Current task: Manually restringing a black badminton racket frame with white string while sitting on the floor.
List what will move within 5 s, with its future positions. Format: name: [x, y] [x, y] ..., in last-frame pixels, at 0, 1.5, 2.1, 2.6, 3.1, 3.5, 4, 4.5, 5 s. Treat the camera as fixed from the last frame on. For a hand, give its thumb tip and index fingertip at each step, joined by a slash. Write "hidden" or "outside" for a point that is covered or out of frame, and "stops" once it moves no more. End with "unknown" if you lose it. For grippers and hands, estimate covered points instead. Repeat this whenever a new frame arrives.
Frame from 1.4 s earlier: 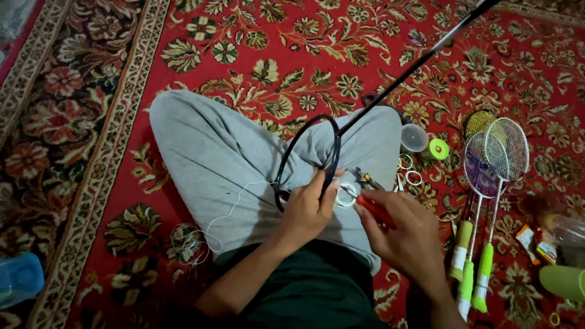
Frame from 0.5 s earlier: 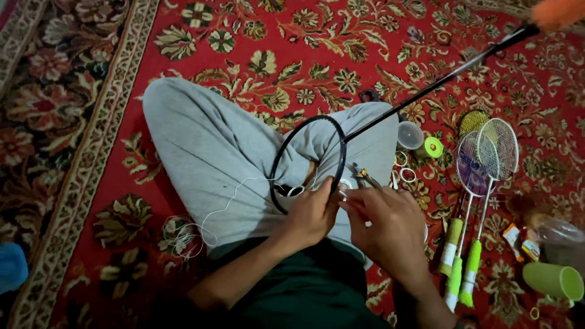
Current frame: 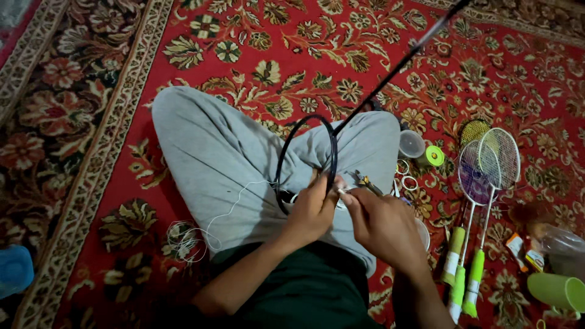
red-handled stringing awl: [349, 197] [346, 204] [353, 210] [340, 199] [354, 204] [364, 208] [355, 206] [346, 209] [345, 202]
left hand: [336, 189]/[341, 186] [336, 192]/[333, 198] [336, 182]/[332, 186] [336, 189]/[337, 185] [341, 199]/[344, 191] [333, 184]/[338, 185] [334, 186]/[339, 185] [334, 200]/[341, 190] [334, 187]/[340, 185]
right hand: [348, 199]/[348, 197] [341, 205]/[351, 215] [341, 211]/[347, 197] [339, 206]/[343, 197] [353, 207]/[344, 203] [356, 214]/[367, 198] [342, 207]/[345, 197] [336, 210]/[347, 204] [347, 201]/[347, 211]

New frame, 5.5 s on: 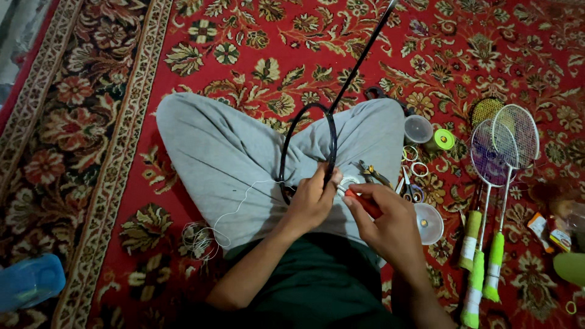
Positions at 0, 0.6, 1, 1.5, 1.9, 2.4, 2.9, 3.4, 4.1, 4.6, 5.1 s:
red-handled stringing awl: [360, 200] [338, 191] [343, 191] [349, 192] [357, 198] [338, 191] [341, 191] [355, 202] [355, 201] [355, 200] [344, 197]
right hand: [347, 200]/[351, 189] [339, 200]/[341, 186] [339, 198]/[336, 188] [344, 195]/[344, 184] [343, 196]/[343, 187] [341, 193]/[341, 193] [342, 196]/[346, 201] [342, 202]/[345, 190] [338, 199]/[334, 201] [343, 199]/[346, 188] [337, 199]/[341, 183]

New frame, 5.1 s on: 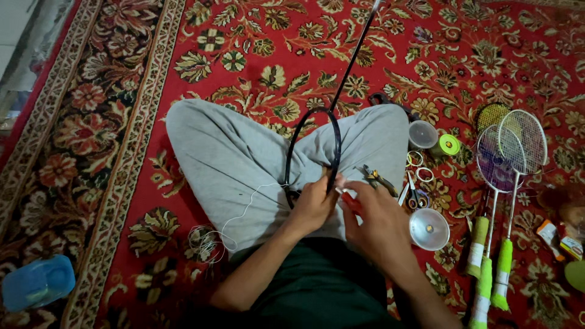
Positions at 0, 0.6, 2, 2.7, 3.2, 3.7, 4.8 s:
black badminton racket frame: [330, 111] [334, 112] [318, 110] [334, 109] [331, 109] [328, 112] [319, 104]
red-handled stringing awl: [349, 200] [350, 201] hidden [363, 207] [358, 206] [348, 207] [354, 201]
left hand: [342, 184]/[341, 188] [339, 189]/[344, 181] [340, 195]/[345, 179] [339, 182]/[345, 183] [342, 181]/[344, 184] [340, 203]/[344, 190] [335, 180]/[340, 185]
right hand: [343, 202]/[346, 187] [346, 202]/[349, 202] [339, 198]/[340, 204] [351, 203]/[354, 192] [345, 203]/[351, 196] [339, 205]/[347, 202] [341, 200]/[343, 190]

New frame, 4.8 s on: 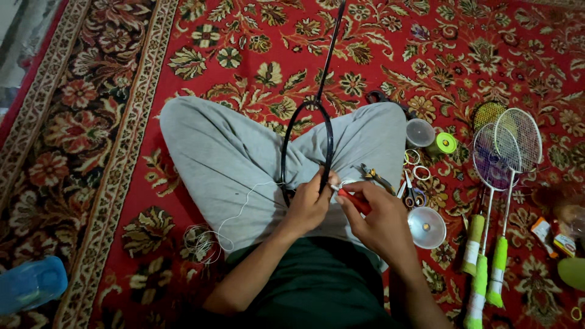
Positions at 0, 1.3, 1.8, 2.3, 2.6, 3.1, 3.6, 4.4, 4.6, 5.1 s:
black badminton racket frame: [317, 101] [317, 105] [305, 98] [310, 100] [306, 102] [295, 97] [295, 98] [299, 103] [300, 101] [304, 99]
red-handled stringing awl: [353, 199] [343, 201] [353, 202] [338, 200] [338, 201] [342, 194] [341, 201] [338, 198] [337, 198] [346, 203]
left hand: [333, 178]/[339, 183] [336, 191]/[342, 183] [326, 181]/[332, 183] [328, 187]/[333, 174] [334, 196]/[335, 181] [325, 181]/[334, 179] [328, 180]/[334, 181] [331, 199]/[335, 185] [331, 187]/[336, 182] [329, 187]/[334, 183]
right hand: [339, 199]/[341, 189] [340, 201]/[346, 204] [338, 201]/[340, 188] [332, 200]/[334, 191] [332, 203]/[340, 198] [344, 195]/[339, 197] [334, 205]/[335, 190] [339, 207]/[326, 200] [336, 204]/[332, 185] [335, 206]/[339, 193]

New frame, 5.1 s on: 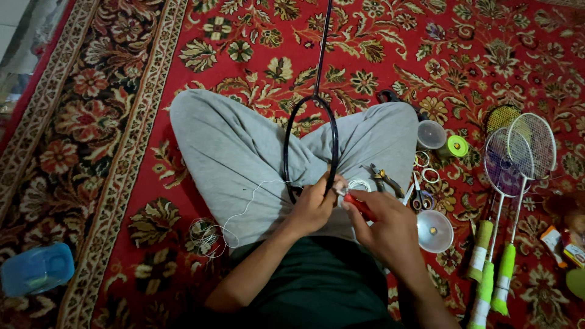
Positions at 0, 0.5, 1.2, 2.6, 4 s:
black badminton racket frame: [316, 95] [315, 98] [298, 93] [299, 97] [306, 97]
red-handled stringing awl: [356, 203] [341, 202] [352, 191] [339, 196] [345, 200]
left hand: [338, 186]/[344, 182] [339, 194]/[349, 179] [331, 175]/[342, 175] [333, 184]/[338, 179] [334, 190]/[348, 175]
right hand: [345, 206]/[349, 193] [338, 200]/[341, 204] [353, 193]/[349, 185] [338, 196]/[343, 211] [343, 201]/[344, 207]

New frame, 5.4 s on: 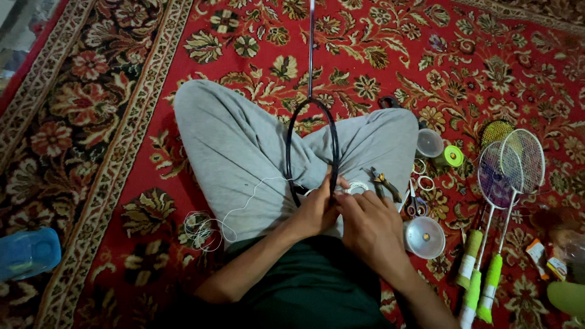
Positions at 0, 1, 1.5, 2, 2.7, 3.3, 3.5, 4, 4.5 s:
red-handled stringing awl: hidden [349, 204] [354, 209] [361, 201] [351, 211] [349, 211] [352, 209] [366, 211] [351, 212]
left hand: [343, 204]/[346, 182] [340, 184]/[348, 181] [348, 200]/[344, 185] [338, 190]/[344, 186] [340, 190]/[347, 190] [344, 205]/[345, 188] [347, 200]/[347, 189] [343, 192]/[349, 190] [342, 194]/[349, 190]
right hand: [346, 210]/[337, 201] [340, 205]/[342, 196] [344, 209]/[351, 203] [356, 204]/[356, 194] [341, 214]/[346, 201] [340, 213]/[347, 203] [342, 208]/[351, 208] [354, 212]/[357, 204] [346, 219]/[345, 202]

